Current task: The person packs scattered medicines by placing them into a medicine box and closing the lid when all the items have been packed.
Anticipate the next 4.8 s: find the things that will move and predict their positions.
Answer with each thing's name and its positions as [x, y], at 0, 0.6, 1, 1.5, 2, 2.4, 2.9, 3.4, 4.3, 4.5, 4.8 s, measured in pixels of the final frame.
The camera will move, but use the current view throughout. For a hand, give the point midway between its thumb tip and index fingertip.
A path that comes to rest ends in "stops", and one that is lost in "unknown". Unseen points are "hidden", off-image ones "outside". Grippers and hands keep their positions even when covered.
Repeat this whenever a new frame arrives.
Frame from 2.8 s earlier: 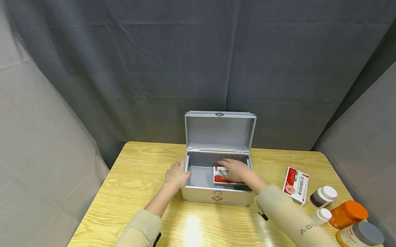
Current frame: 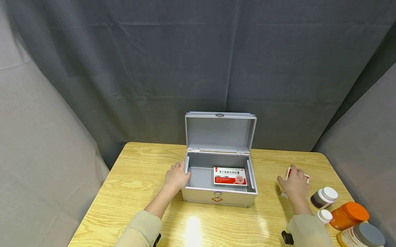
red and white medicine carton: [296, 185] [296, 185] [296, 185] [294, 185] [291, 188] [289, 188] [286, 188] [284, 183] [281, 168] [279, 166] [276, 163]
right hand: [288, 170] [295, 179] [296, 181] [296, 181] [293, 184] [291, 185] [291, 185] [290, 179] [286, 165] [285, 162] [281, 159]

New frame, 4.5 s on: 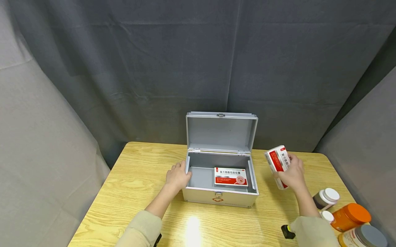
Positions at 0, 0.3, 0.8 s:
red and white medicine carton: [280, 167] [277, 163] [268, 160]
right hand: [286, 163] [282, 160] [275, 157]

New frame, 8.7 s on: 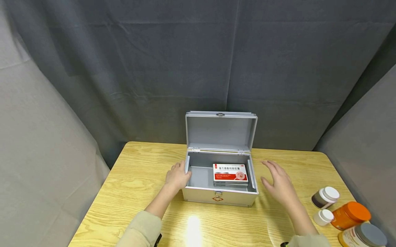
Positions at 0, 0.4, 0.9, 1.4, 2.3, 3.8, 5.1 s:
right hand: [266, 169] [278, 173] [290, 179] [308, 188] [323, 203] [322, 210] [322, 210]

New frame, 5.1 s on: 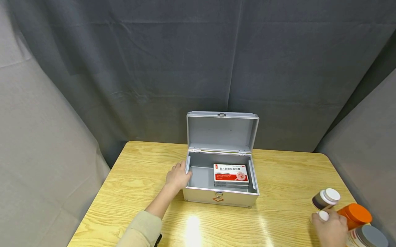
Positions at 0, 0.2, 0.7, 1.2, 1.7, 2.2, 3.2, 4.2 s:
small white pill bottle: [322, 217] [319, 216] [315, 208] [309, 199] [298, 187] [283, 178] [257, 170] [246, 175]
right hand: [323, 211] [322, 210] [319, 202] [312, 193] [300, 181] [286, 173] [261, 166] [250, 171]

